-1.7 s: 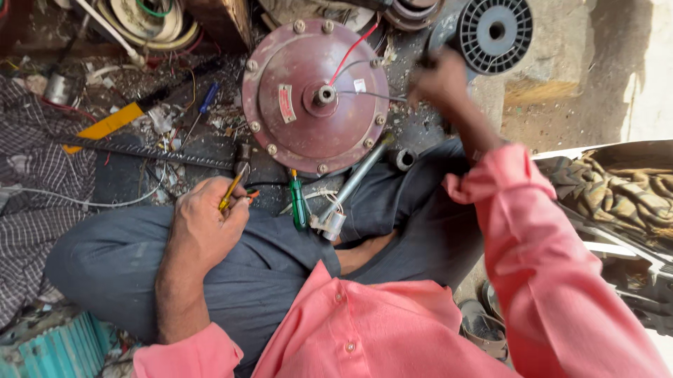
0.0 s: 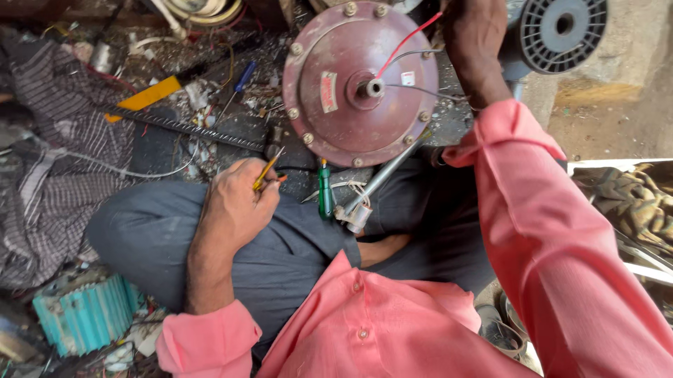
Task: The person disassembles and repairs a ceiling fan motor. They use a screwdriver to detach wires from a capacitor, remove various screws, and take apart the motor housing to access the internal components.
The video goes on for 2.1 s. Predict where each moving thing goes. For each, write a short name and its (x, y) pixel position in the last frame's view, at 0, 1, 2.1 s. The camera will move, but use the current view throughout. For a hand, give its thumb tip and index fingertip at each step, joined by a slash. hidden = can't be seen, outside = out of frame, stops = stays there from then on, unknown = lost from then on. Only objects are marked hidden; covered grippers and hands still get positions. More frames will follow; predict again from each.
small yellow screwdriver: (267, 170) (281, 179) hidden
silver capacitor with connector and wires: (356, 215) (355, 223) (388, 255)
left hand: (272, 181)/(266, 177) (289, 182)/(273, 185) (377, 242)/(377, 236)
right hand: (456, 10)/outside (360, 235)/(356, 203) (394, 236)/(371, 224)

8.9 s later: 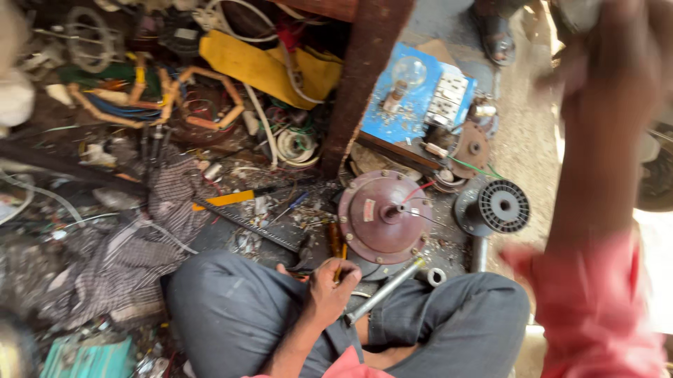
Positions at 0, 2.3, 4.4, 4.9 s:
small yellow screwdriver: (338, 273) hidden hidden (366, 262)
silver capacitor with connector and wires: hidden (371, 314) (391, 323) (386, 310)
right hand: (530, 122)/(530, 120) (369, 275)/(363, 275) (388, 280)/(380, 272) (388, 269)/(387, 249)

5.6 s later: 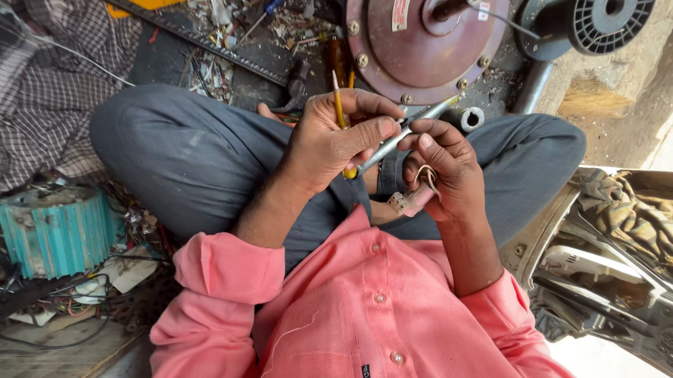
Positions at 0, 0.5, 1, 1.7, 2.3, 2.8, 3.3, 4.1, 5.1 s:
maroon ceiling fan motor: (426, 37) (426, 37) (426, 37) (426, 37) (449, 61) (427, 36) (68, 102) (91, 145) (101, 118)
small yellow screwdriver: (342, 124) (377, 144) (408, 148) hidden hidden hidden hidden hidden hidden
silver capacitor with connector and wires: (414, 200) (411, 200) (389, 192) (429, 167) (498, 146) (500, 204) (505, 185) (517, 142) (466, 181)
gray spool stand with broken flange: hidden hidden hidden hidden hidden (470, 72) (470, 72) (479, 68) (443, 102)
left hand: (386, 124)/(392, 116) (397, 152)/(401, 129) (408, 158)/(401, 147) (322, 87)/(312, 89) (439, 77)/(403, 25) outside (140, 91)/(171, 68) (96, 94)/(117, 66) (71, 18)/outside
right hand: (427, 137)/(417, 125) (421, 143)/(415, 140) (398, 140)/(382, 140) (458, 115)/(443, 134) (553, 96)/(528, 107) (522, 162)/(511, 157) (413, 117)/(462, 73) (505, 82)/(508, 71) (493, 140)/(500, 125)

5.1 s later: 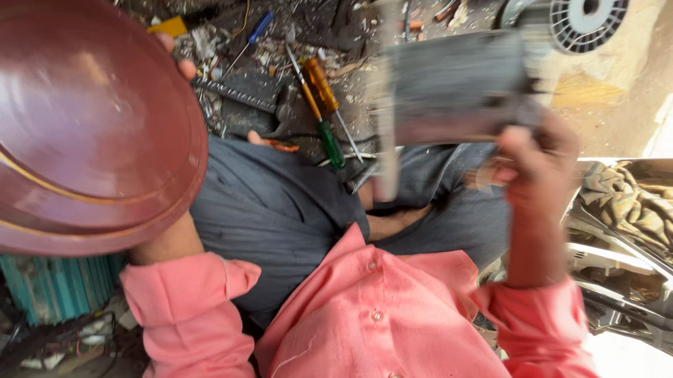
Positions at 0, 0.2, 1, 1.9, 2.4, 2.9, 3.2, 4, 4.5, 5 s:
maroon ceiling fan motor: (89, 126) (87, 141) (66, 102) (62, 114) (66, 138) (68, 137) (72, 149) (346, 63) outside outside
silver capacitor with connector and wires: (486, 174) (444, 135) hidden hidden hidden hidden hidden (479, 177) (523, 194) (511, 158)
gray spool stand with broken flange: (457, 89) (395, 76) (456, 27) (448, 17) stops
green-handled screwdriver with yellow shaft: (321, 121) (321, 121) (321, 121) (328, 97) hidden hidden hidden (168, 31) stops
amber-handled screwdriver: (324, 92) (324, 92) (324, 92) (319, 50) hidden hidden hidden outside stops
left hand: (43, 11)/outside (44, 17)/outside (39, 44)/(56, 15) (58, 36)/(72, 12) (77, 35)/(87, 13) (92, 40)/(101, 18) (105, 43)/(114, 22) (329, 7)/outside outside (561, 34)/(561, 10)
right hand: (516, 131)/(522, 115) (457, 85)/(456, 89) (441, 54)/(478, 28) (318, 111)/(342, 99) (275, 44)/(277, 38) (296, 1)/outside (312, 43)/(325, 47) (507, 108)/(490, 105) (545, 156)/(544, 140) (536, 96)/(539, 89)

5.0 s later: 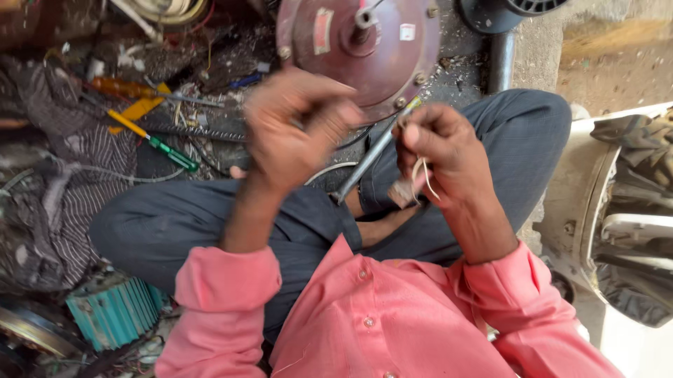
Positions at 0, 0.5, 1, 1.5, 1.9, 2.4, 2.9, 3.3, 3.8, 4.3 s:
small yellow screwdriver: hidden (314, 124) (284, 191) (302, 181) (312, 181) (225, 134) (213, 121) (314, 132) (315, 80) (326, 57)
silver capacitor with connector and wires: (408, 189) (371, 180) (371, 186) (370, 178) (369, 172) (302, 118) (285, 99) (374, 145) (364, 55) (358, 40)
left hand: (361, 102)/(350, 87) (343, 115)/(337, 109) (337, 208)/(331, 199) (344, 193)/(341, 181) (339, 185)/(344, 162) (276, 131)/(267, 102) (263, 120)/(253, 88) (349, 148)/(350, 121) (346, 68)/(328, 34) (340, 43)/(317, 7)
right hand: (412, 131)/(415, 122) (379, 115)/(370, 106) (424, 114)/(375, 127) (421, 107)/(379, 116) (411, 108)/(396, 109) outside unknown

